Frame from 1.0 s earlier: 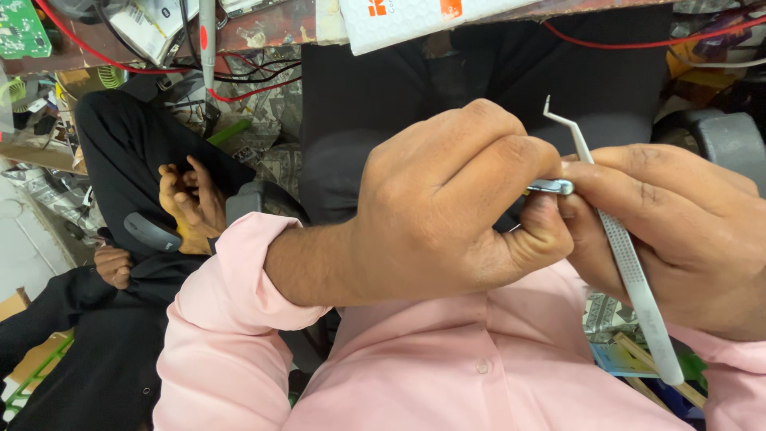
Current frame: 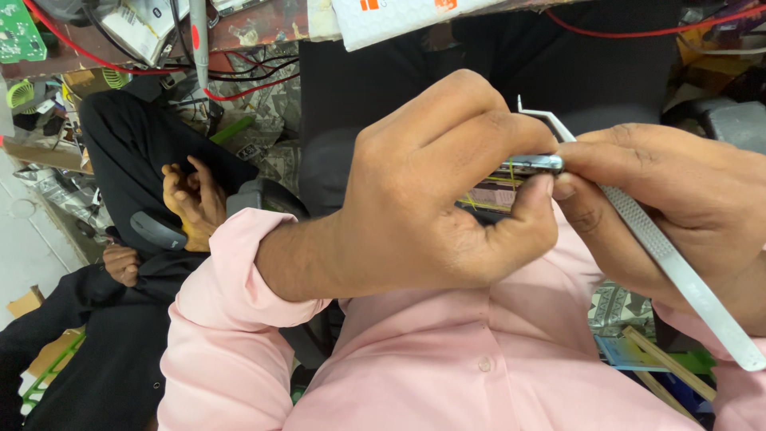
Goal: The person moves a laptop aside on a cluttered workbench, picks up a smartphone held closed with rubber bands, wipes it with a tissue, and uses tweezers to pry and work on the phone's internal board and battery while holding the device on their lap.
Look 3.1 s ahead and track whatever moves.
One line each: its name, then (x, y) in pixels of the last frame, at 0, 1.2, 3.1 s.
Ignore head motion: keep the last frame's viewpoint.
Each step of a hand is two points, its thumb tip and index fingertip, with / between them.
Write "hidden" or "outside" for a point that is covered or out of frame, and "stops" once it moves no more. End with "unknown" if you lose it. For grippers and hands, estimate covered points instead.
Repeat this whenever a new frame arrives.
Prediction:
opened smartphone with yellow rubber bands: (509, 183) (544, 156) (488, 138)
silver angled tweezers: (646, 233) (640, 192) (629, 159)
left hand: (532, 176)/(531, 146) (493, 157)/(539, 106) (425, 55)/(408, 71)
right hand: (552, 181)/(554, 148) (564, 173)/(548, 149) (528, 212)/(516, 90)

